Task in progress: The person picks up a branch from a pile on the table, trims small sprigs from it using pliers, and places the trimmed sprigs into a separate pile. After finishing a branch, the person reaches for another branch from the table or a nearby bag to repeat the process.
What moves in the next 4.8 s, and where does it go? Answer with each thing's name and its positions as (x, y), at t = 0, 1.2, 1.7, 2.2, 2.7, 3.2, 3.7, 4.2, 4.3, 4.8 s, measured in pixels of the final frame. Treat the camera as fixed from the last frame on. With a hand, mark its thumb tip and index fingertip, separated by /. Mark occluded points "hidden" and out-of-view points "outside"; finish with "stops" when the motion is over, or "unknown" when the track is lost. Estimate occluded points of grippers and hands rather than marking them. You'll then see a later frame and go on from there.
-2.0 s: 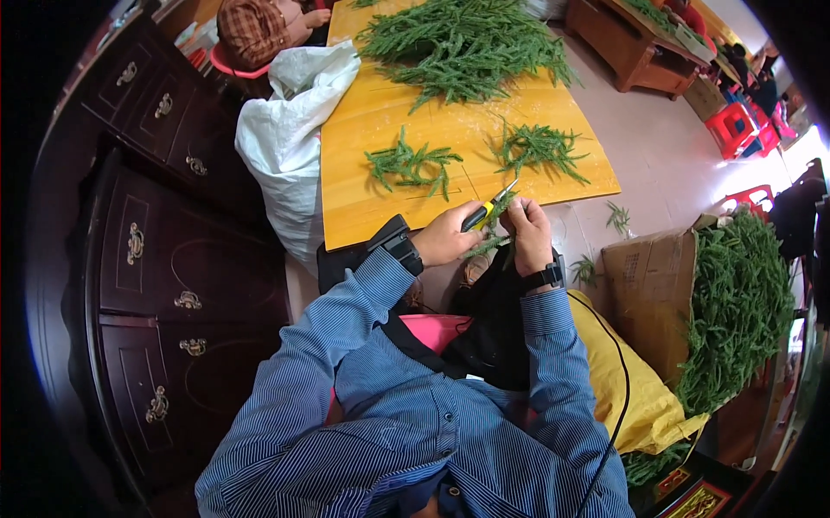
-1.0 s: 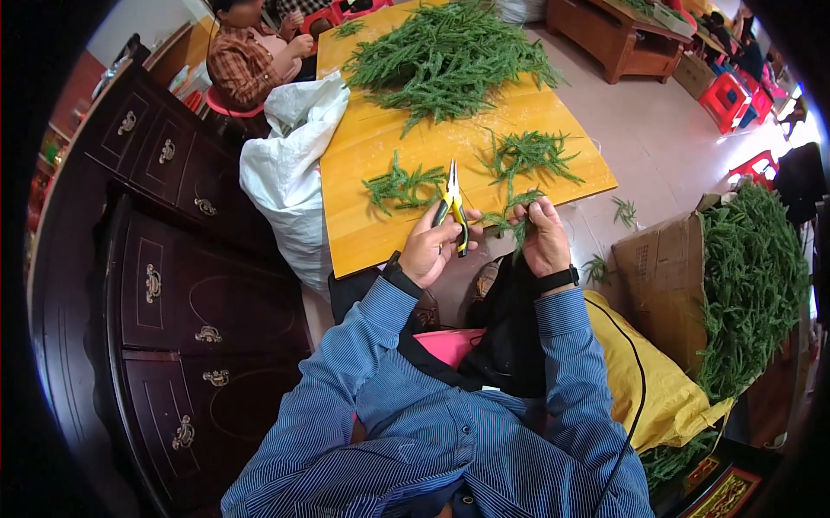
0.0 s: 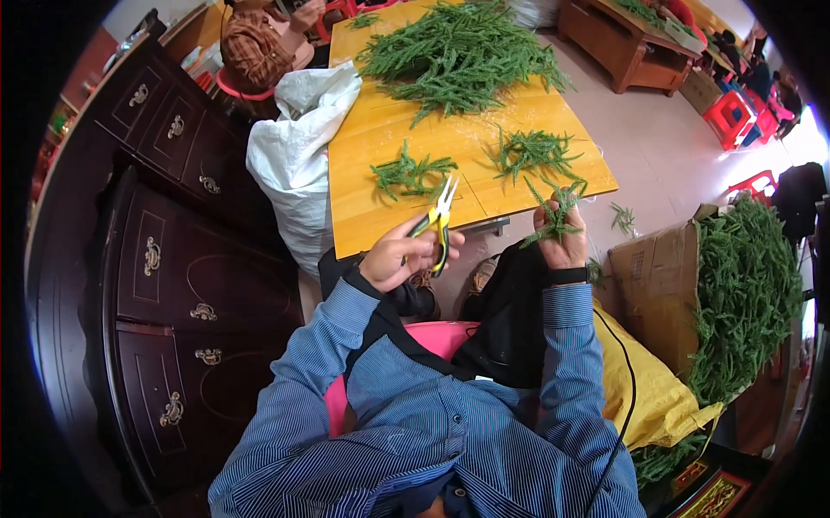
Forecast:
yellow and black needle-nose pliers: (440, 216) (461, 285) (457, 286) (456, 288) (454, 274) (451, 271) (431, 238) (448, 233) (448, 233) (440, 229)
green artificial sprig: (554, 214) (441, 172) (384, 151) (398, 150) stops
green artificial sprig: hidden hidden hidden (528, 153) (531, 152) (533, 140) (514, 185) (492, 212) (493, 213) (484, 220)
left hand: (428, 238)/(446, 213) (454, 309)/(470, 287) (452, 309)/(466, 292) (450, 309)/(466, 294) (451, 295)/(464, 272) (450, 291)/(462, 269) (423, 280)/(436, 231) (430, 272)/(454, 230) stops
right hand: (573, 197)/(564, 192) (445, 160)/(456, 149) (401, 167)/(406, 159) (535, 145)/(542, 141) (538, 142)/(543, 141) (538, 123)/(541, 117) (528, 176)/(529, 167) (511, 211)/(513, 199) (510, 211)/(512, 201) (503, 214)/(503, 207)

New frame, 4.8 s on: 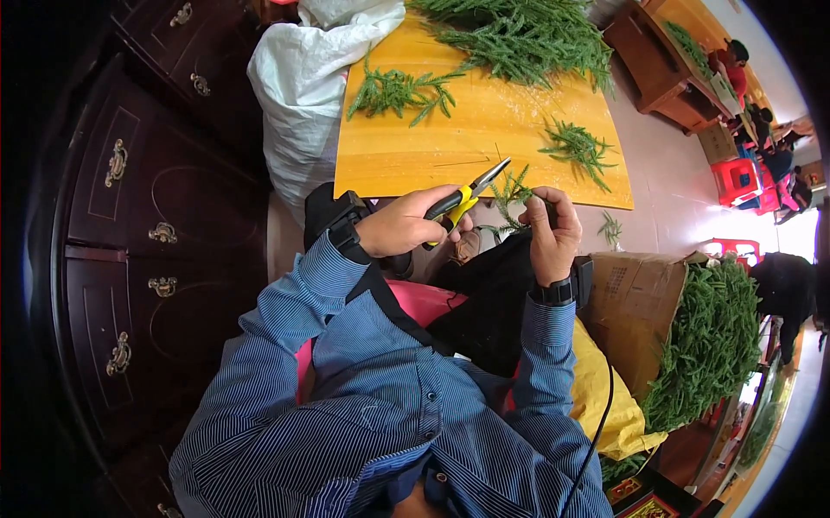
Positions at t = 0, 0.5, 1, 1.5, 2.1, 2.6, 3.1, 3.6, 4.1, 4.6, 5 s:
yellow and black needle-nose pliers: (466, 197) (471, 207) (480, 208) (475, 205) (484, 212) (489, 212) (503, 205) (506, 206) (499, 204) (511, 195) (509, 189)
green artificial sprig: (511, 201) (490, 216) (496, 214) (492, 215) (495, 225) (498, 227) (509, 222) (513, 222) (508, 218) (522, 204) (531, 195)
left hand: (442, 235)/(474, 205) (447, 243)/(479, 210) (453, 245)/(482, 208) (456, 242)/(483, 215) (461, 246)/(488, 207) (467, 239)/(489, 200) (483, 234)/(502, 201) (494, 232)/(505, 204) (489, 233)/(496, 206) (504, 222)/(510, 205) (504, 210)/(512, 205)
right hand: (533, 201)/(534, 193) (511, 207)/(510, 203) (516, 205)/(515, 205) (513, 209)/(514, 209) (513, 207)/(512, 209) (514, 204)/(510, 208) (525, 202)/(523, 204) (531, 203)/(528, 206) (525, 200)/(527, 202) (541, 195)/(538, 201) (551, 186)/(546, 187)

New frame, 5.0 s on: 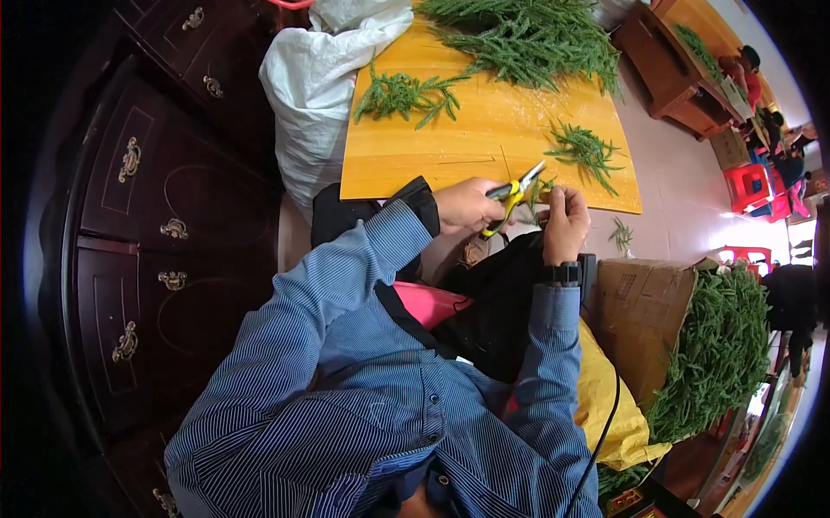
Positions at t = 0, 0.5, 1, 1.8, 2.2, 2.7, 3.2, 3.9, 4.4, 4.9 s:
yellow and black needle-nose pliers: (514, 192) (503, 177) (518, 171) (521, 229) (471, 259) (472, 250) (468, 257) (465, 254) (464, 251) (469, 197)
green artificial sprig: (537, 198) (549, 194) (567, 208) (605, 208) (507, 119) (436, 110) stops
green artificial sprig: hidden hidden hidden hidden hidden hidden (583, 150) (591, 153) (595, 134) (536, 178)
left hand: (508, 213)/(517, 208) (503, 192)/(508, 190) (514, 186)/(521, 180) (511, 246)/(526, 235) (461, 277)/(478, 267) (461, 272)/(478, 260) (461, 276)/(472, 269) (459, 270)/(469, 265) (457, 273)/(471, 261) (463, 242)/(478, 208)
right hand: (556, 189)/(552, 190) (567, 185)/(564, 179) (587, 189)/(583, 188) (616, 200)/(621, 193) (526, 100)/(522, 90) (510, 87)/(514, 80) (597, 146)/(616, 148) (601, 151)/(610, 155) (606, 140)/(609, 144) (541, 181)/(545, 175)

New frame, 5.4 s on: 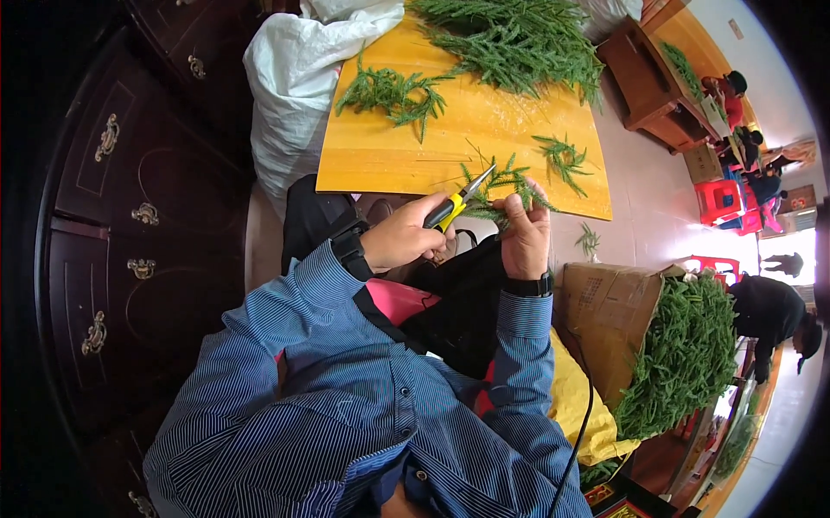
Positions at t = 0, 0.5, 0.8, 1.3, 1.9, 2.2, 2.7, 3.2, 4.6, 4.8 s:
green artificial sprig: (502, 192) (503, 197) (504, 198) (495, 207) (505, 221) (502, 217) (501, 217) (498, 216) (485, 216) (484, 216)
left hand: (446, 244)/(460, 218) (445, 249)/(460, 222) (446, 249)/(460, 222) (448, 249)/(462, 224) (442, 254)/(462, 228) (432, 248)/(454, 213) (429, 240)/(453, 203) (427, 236)/(450, 198) (449, 233)/(463, 219) (446, 234)/(460, 219)
right hand: (515, 198)/(520, 185) (529, 198)/(527, 189) (526, 200)/(525, 189) (509, 203)/(509, 183) (520, 201)/(519, 194) (523, 200)/(526, 193) (525, 200)/(529, 195) (522, 200)/(525, 197) (495, 207)/(499, 203) (499, 209)/(502, 206)

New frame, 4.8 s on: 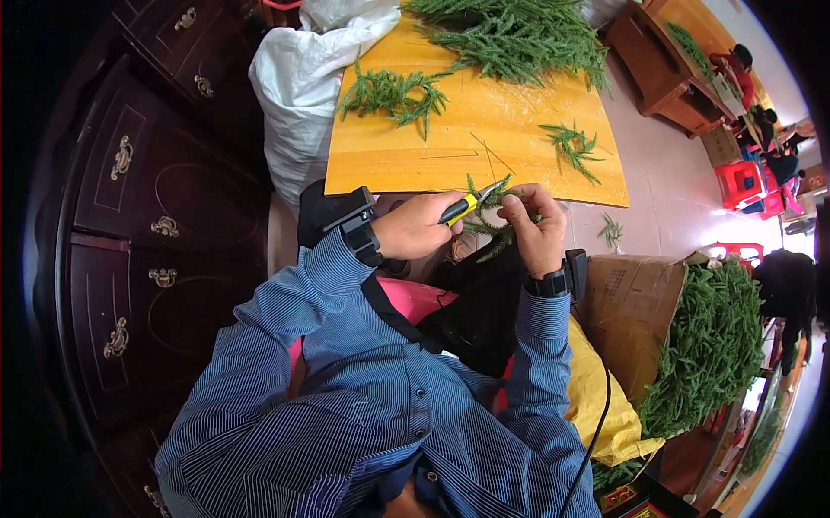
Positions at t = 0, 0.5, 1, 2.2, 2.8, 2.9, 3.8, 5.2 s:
yellow and black needle-nose pliers: (469, 203) (470, 202) (471, 202) (481, 192) (475, 167) (473, 168) (474, 222) (461, 202)
green artificial sprig: (492, 208) (489, 205) (486, 199) (505, 198) (521, 203) (521, 203) (521, 189) (519, 172)
left hand: (453, 229)/(467, 214) (451, 229)/(470, 211) (455, 227)/(470, 205) (484, 213)/(480, 216) (474, 187)/(484, 186) (471, 192)/(482, 187) (465, 250)/(482, 238) (450, 226)/(459, 193)
right hand: (506, 200)/(508, 198) (501, 199)/(505, 199) (502, 201)/(503, 199) (519, 188)/(520, 190) (546, 189)/(546, 186) (544, 189)/(545, 183) (528, 199)/(541, 191) (518, 203)/(520, 198)

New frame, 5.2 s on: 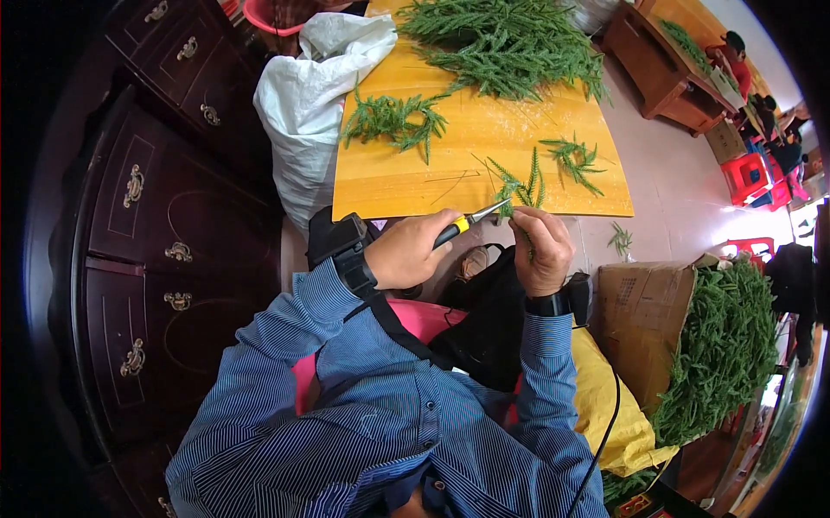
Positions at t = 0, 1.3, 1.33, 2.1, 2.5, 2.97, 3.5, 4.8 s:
yellow and black needle-nose pliers: (463, 224) (464, 241) (464, 241) (417, 243) (411, 237) (410, 243) (410, 244) (442, 217)
green artificial sprig: (519, 190) (549, 216) (549, 216) (480, 78) (422, 120) stops
green artificial sprig: (573, 161) (573, 161) (573, 161) hidden hidden (575, 153) (579, 149) (508, 205)
left hand: (453, 248)/(461, 215) (457, 265)/(475, 248) (456, 265)/(475, 249) (411, 264)/(429, 252) (408, 261)/(427, 248) (405, 264)/(425, 250) (406, 263)/(424, 254) (436, 244)/(438, 233)
right hand: (519, 222)/(521, 217) (567, 208)/(568, 206) (569, 207)/(570, 206) (502, 72)/(497, 75) (496, 108)/(497, 107) (552, 165)/(565, 164) (569, 165)/(578, 160) (532, 231)/(529, 219)

